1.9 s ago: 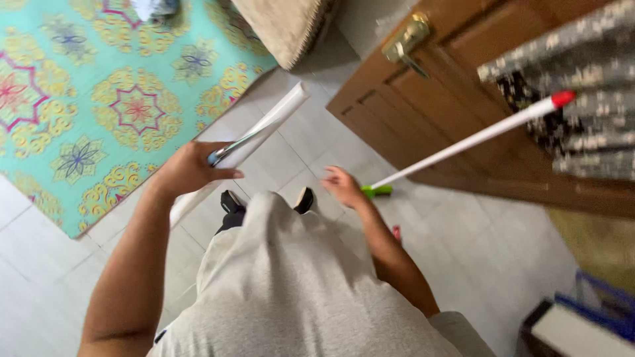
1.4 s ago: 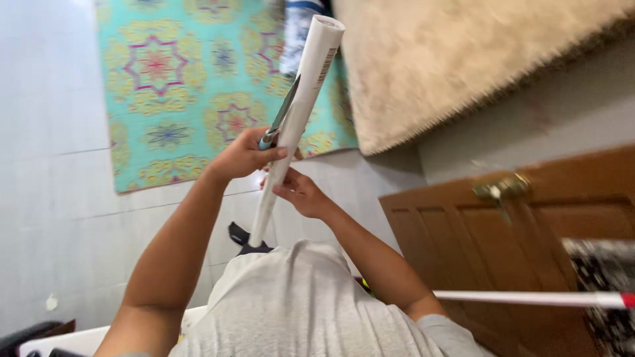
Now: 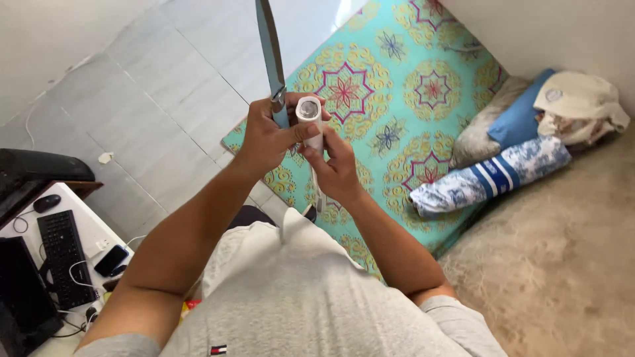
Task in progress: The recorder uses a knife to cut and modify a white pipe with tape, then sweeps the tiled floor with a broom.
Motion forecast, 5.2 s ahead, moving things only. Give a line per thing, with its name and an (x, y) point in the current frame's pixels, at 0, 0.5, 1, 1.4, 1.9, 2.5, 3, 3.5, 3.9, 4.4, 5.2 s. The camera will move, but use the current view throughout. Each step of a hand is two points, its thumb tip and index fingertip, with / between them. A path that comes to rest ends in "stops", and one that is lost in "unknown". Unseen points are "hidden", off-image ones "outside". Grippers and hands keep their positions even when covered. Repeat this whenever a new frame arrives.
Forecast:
white tube-shaped roll: (314, 147) (278, 25) outside outside outside outside outside outside outside outside outside
knife with light blue handle: (274, 67) outside outside outside outside outside outside outside outside outside outside
left hand: (318, 125)/(318, 104) outside outside outside outside outside outside outside outside outside outside
right hand: (304, 148)/(304, 135) (269, 21)/(269, 15) outside outside outside outside outside outside outside outside outside

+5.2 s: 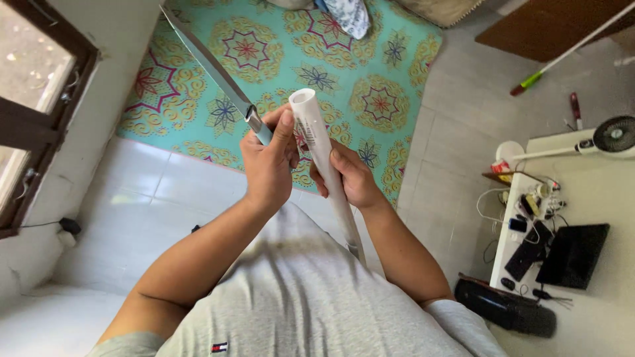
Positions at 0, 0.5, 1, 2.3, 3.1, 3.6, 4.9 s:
white tube-shaped roll: (329, 174) (418, 166) (439, 156) (545, 331) (587, 345) (634, 331) outside
knife with light blue handle: (223, 81) (366, 65) (434, 56) (582, 254) (596, 226) (597, 232) (523, 150)
plastic wrapper strip with barcode: (307, 134) (413, 133) hidden (549, 293) (572, 281) (580, 272) (524, 171)
left hand: (287, 111)/(299, 112) (417, 110)/(420, 111) (446, 106)/(449, 111) (566, 283)/(554, 281) (570, 253)/(566, 250) (580, 250)/(573, 251) (524, 157)/(517, 154)
right hand: (338, 149)/(306, 144) (429, 159)/(407, 140) (444, 158)/(437, 139) (565, 342)/(546, 308) (630, 341)/(602, 320) outside outside

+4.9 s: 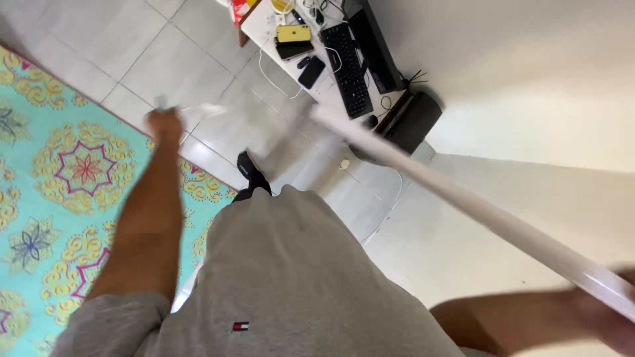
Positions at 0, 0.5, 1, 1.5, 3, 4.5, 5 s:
white tube-shaped roll: (476, 208) (459, 169) (359, 144) (262, 164) outside (169, 69) (91, 25)
knife with light blue handle: (163, 103) (154, 79) (243, 99) (187, 142) (140, 124) (49, 176) (49, 153)
left hand: (174, 106)/(167, 113) (169, 100)/(156, 93) (254, 115)/(247, 135) (206, 152)/(204, 157) (174, 134)/(178, 143) (102, 159)/(104, 186) (103, 144)/(93, 132)
right hand: (618, 275)/(568, 249) (556, 189)/(521, 195) (397, 156)/(380, 154) (192, 221)/(210, 207) outside outside outside

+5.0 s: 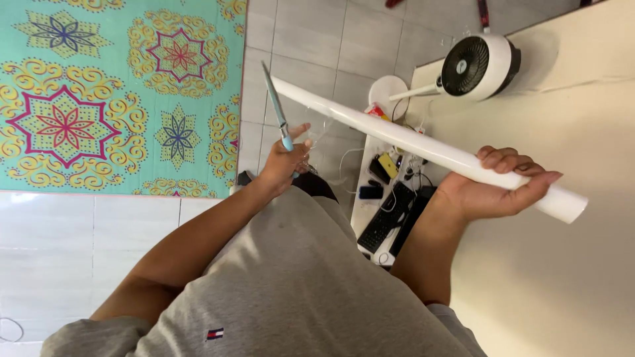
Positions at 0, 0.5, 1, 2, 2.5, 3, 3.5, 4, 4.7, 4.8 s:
white tube-shaped roll: (422, 147) (484, 65) outside (596, 9) outside outside outside outside outside outside
knife with light blue handle: (278, 109) (351, 53) outside outside outside outside outside outside outside outside
left hand: (309, 144)/(306, 127) (357, 88)/(353, 90) (405, 44)/(409, 41) outside outside outside outside outside outside outside
right hand: (556, 180)/(518, 175) outside/(595, 60) outside outside outside outside outside outside outside outside

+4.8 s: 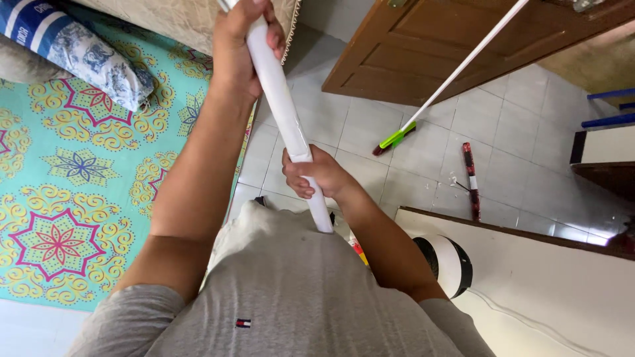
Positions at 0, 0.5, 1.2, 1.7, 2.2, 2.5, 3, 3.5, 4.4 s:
white tube-shaped roll: (282, 104) (263, 104) (291, 96) (240, 88) (269, 123) (269, 119) (257, 122) (244, 129) (306, 153)
knife with light blue handle: (224, 5) (170, 5) (231, 35) (166, 61) (211, 95) (206, 97) (194, 96) (179, 100) (197, 143)
left hand: outside/(265, 14) outside/(223, 15) (266, 56)/(274, 21) (166, 45)/(189, 37) (206, 80)/(228, 82) (203, 80)/(224, 84) (200, 84)/(212, 89) (195, 90)/(203, 93) (219, 139)/(221, 151)
right hand: (288, 169)/(294, 172) (282, 176)/(293, 168) (330, 192)/(321, 169) (359, 185)/(374, 162) (331, 188)/(340, 173) (336, 192)/(350, 170) (334, 190)/(347, 173) (329, 201)/(325, 198) (361, 180)/(375, 180)

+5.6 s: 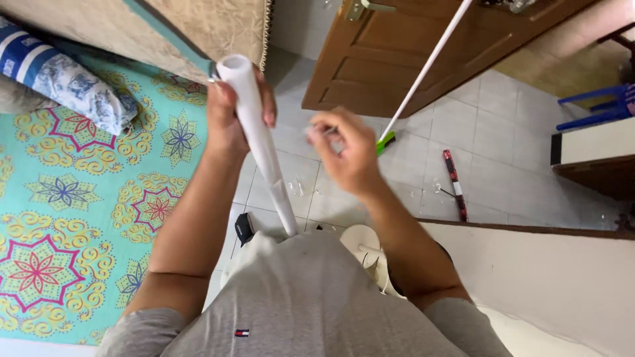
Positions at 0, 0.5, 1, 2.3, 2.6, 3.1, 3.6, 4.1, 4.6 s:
white tube-shaped roll: (260, 139) (256, 164) (231, 162) (233, 153) (236, 154) (238, 156) (241, 162) (275, 119) (277, 123)
knife with light blue handle: (184, 48) (224, 62) (243, 74) (248, 74) (248, 78) (250, 84) (259, 94) (244, 125) (246, 130)
left hand: (216, 91)/(260, 82) (249, 133)/(287, 118) (241, 144)/(289, 123) (264, 139)/(273, 134) (269, 147)/(273, 137) (271, 149)/(273, 138) (277, 155)/(277, 145) (279, 145)/(259, 124) (280, 147)/(266, 122)
right hand: (314, 130)/(312, 123) (270, 142)/(270, 118) (280, 145)/(276, 137) (279, 111)/(303, 103) (281, 115)/(307, 111) (284, 119)/(310, 114) (292, 128)/(313, 121) (306, 121)/(304, 117) (306, 122)/(302, 124)

